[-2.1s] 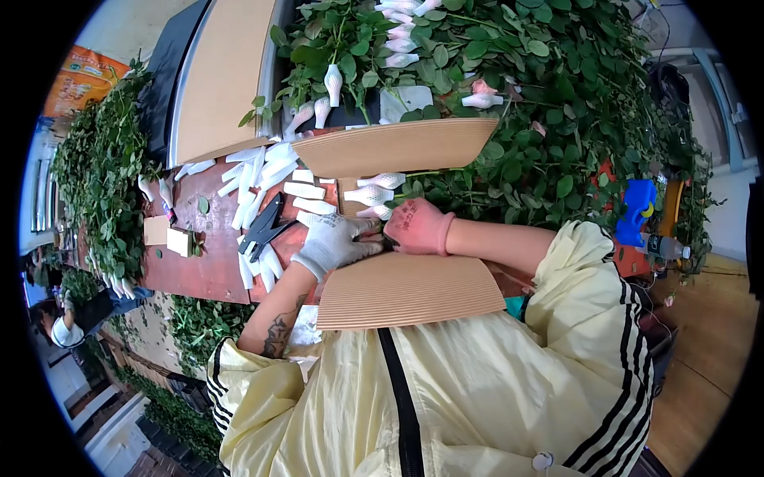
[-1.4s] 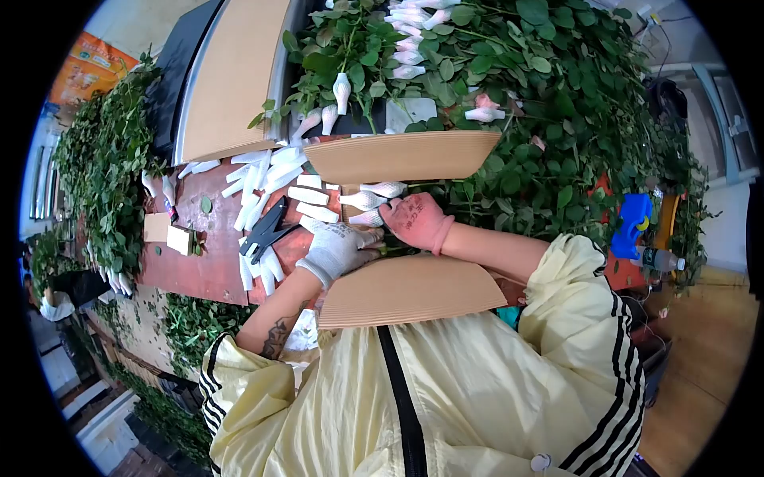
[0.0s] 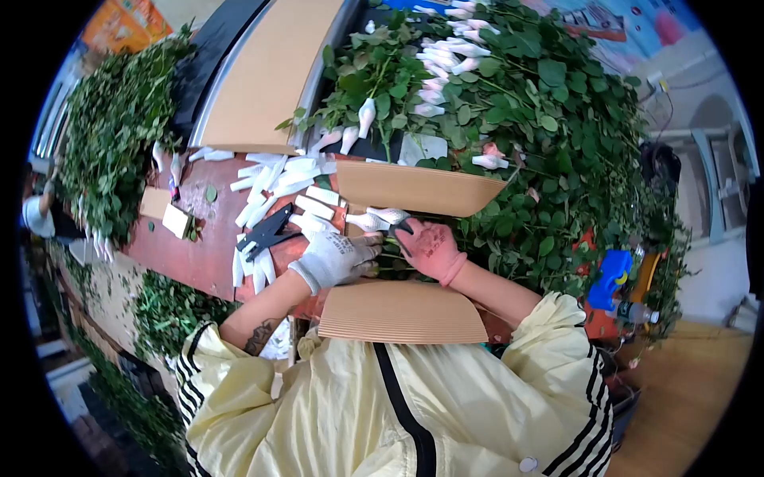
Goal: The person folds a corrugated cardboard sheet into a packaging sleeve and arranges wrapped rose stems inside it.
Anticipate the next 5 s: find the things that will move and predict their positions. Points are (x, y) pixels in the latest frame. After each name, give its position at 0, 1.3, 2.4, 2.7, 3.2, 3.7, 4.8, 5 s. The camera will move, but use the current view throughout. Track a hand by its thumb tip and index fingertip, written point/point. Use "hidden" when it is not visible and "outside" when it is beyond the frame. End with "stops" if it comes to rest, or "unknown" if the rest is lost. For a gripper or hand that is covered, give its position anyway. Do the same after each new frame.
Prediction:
white foam bud sleeve: (387, 216) (387, 216) (387, 216) (387, 216) (370, 212) hidden hidden hidden
left hand: (366, 270)/(374, 254) (350, 230)/(347, 223) (368, 257)/(375, 240) (360, 227)/(356, 216) (348, 204)/(344, 211) (342, 253)/(345, 236) (363, 268)/(370, 256) (355, 247)/(360, 240)
right hand: (402, 246)/(401, 237) (402, 230)/(391, 218) (395, 216)/(394, 195) (394, 217)/(394, 201) (397, 214)/(392, 197) (404, 244)/(398, 231) (391, 243)/(393, 243) (395, 256)/(397, 253)

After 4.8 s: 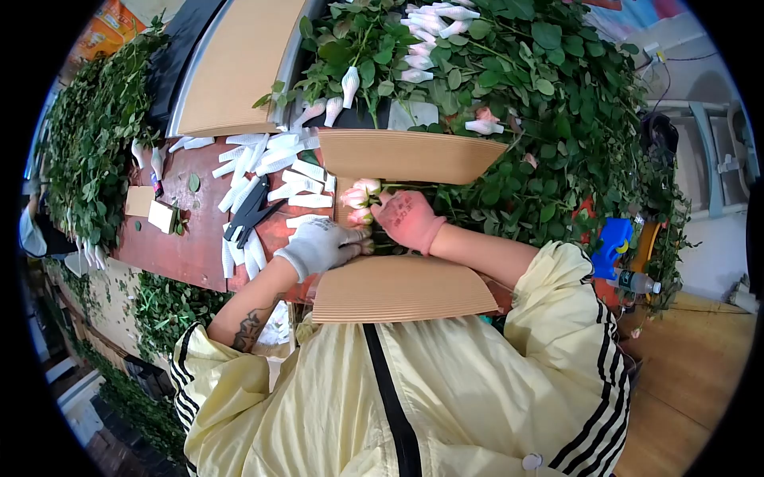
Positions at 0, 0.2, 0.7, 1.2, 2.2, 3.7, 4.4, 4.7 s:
left hand: (356, 246)/(363, 232) (346, 225)/(351, 216) (351, 241)/(361, 232) (362, 239)/(363, 221) (363, 251)/(367, 213) (370, 250)/(369, 225) (363, 254)/(369, 234) (363, 256)/(369, 230)
right hand: (384, 217)/(386, 216) (389, 230)/(391, 227) (387, 246)/(390, 236) (386, 244)/(388, 231) (385, 200)/(388, 196) (391, 235)/(392, 232) (390, 202)/(392, 193) (397, 208)/(394, 200)

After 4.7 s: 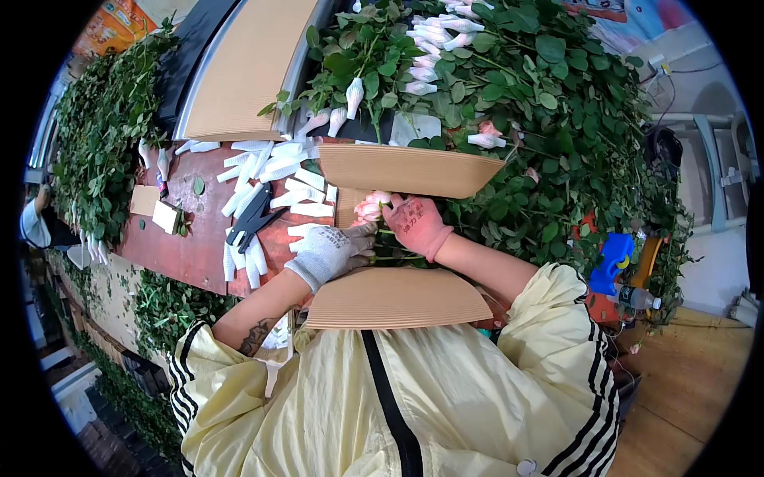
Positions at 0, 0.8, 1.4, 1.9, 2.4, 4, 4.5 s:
bunch of pink roses: (378, 221) (380, 224) (377, 227) (381, 236) (379, 232) (379, 239) (379, 239)
brown corrugated cardboard sheet: (242, 64) (242, 64) (242, 64) (242, 64) (242, 64) (242, 64) (240, 49)
left hand: (362, 266)/(369, 240) (367, 264)/(375, 221) (367, 264)/(375, 224) (365, 252)/(374, 220) (344, 226)/(368, 209) (258, 133)/(259, 91) (258, 156)/(234, 103)
right hand: (397, 220)/(395, 212) (401, 205)/(404, 191) (385, 206)/(383, 191) (389, 232)/(385, 205) (441, 268)/(424, 239) (447, 390)/(480, 347) (491, 393)/(518, 380)

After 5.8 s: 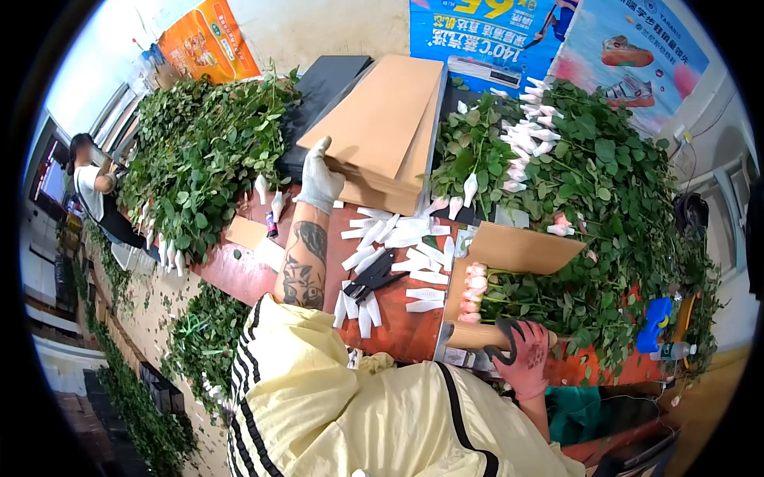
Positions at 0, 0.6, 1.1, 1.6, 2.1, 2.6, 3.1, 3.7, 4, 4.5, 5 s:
brown corrugated cardboard sheet: (372, 114) (362, 140) stops
long brown corrugated cardboard sheet: hidden hidden hidden hidden outside outside (640, 461) (680, 366) (575, 273) (562, 311) (569, 194)
left hand: (339, 166)/(330, 141) (502, 290)/(519, 265) (581, 398)/(595, 383) (596, 416)/(601, 399) (600, 420)/(615, 405) (610, 444)/(613, 431) (617, 443)/(606, 447) (631, 385)/(660, 354) (495, 288)/(518, 261) (483, 296)/(462, 297) (475, 273)/(473, 275)
right hand: (494, 356)/(508, 330) (502, 368)/(532, 331) unknown

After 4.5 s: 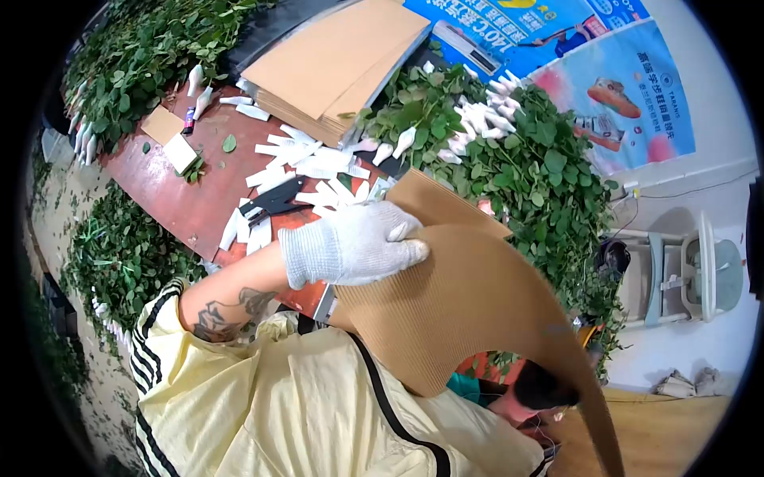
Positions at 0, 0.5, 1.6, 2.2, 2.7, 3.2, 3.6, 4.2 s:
long brown corrugated cardboard sheet: (483, 298) (525, 188) (431, 206) (442, 202) (435, 204) (447, 203) (432, 204) (435, 204)
small brown cardboard strip: (162, 125) (162, 125) (162, 125) (161, 116) (261, 161) (391, 258) stops
left hand: (429, 246)/(395, 242) (408, 224)/(401, 227) (369, 258)/(340, 255) (175, 112)/(150, 124) (249, 132)/(249, 129) (369, 259)/(379, 256) (363, 249)/(350, 248) (365, 253)/(347, 250)
right hand: (575, 283)/(584, 273) (563, 219)/(564, 213) (385, 276)/(381, 249) (379, 287)/(373, 263) (374, 284)/(374, 253) (407, 250)/(396, 239) (409, 243)/(404, 247) (404, 247)/(409, 244)

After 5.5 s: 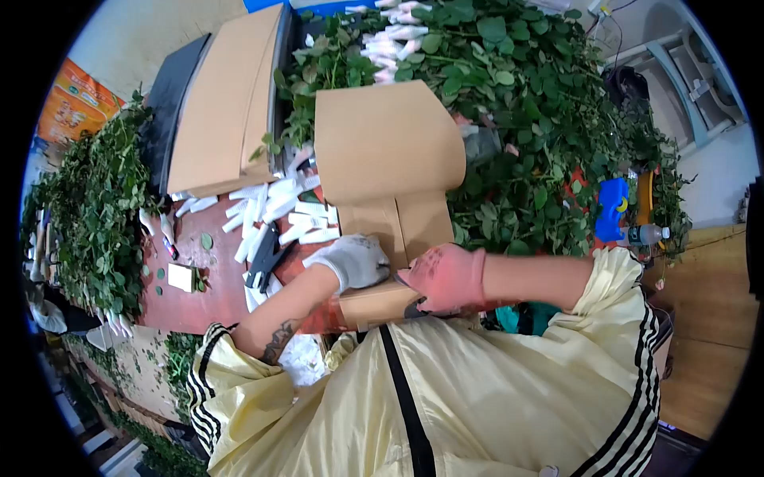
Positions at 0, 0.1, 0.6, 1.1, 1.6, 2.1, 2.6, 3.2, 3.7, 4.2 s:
small brown cardboard strip: (376, 223) (370, 217) (362, 248) (369, 239) (375, 229) (377, 236) (376, 232) (397, 237) (397, 237) hidden
bunch of roses with white foam sleeves: hidden hidden hidden hidden hidden (462, 9) (459, 14) (645, 29) hidden (451, 222)
left hand: (386, 273)/(381, 269) (390, 263)/(386, 259) (321, 217)/(319, 194) (380, 203)/(375, 180) (372, 265)/(386, 258) (372, 268)/(384, 256) (372, 265)/(385, 258) (403, 228)/(411, 204) (370, 201)/(384, 179) (318, 247)/(323, 235)
right hand: (422, 286)/(406, 270) (400, 270)/(382, 255) (394, 267)/(376, 233) (394, 268)/(377, 234) (430, 60)/(429, 14) (476, 15)/(472, 3) (460, 24)/(456, 10) (648, 29)/(662, 35) unknown

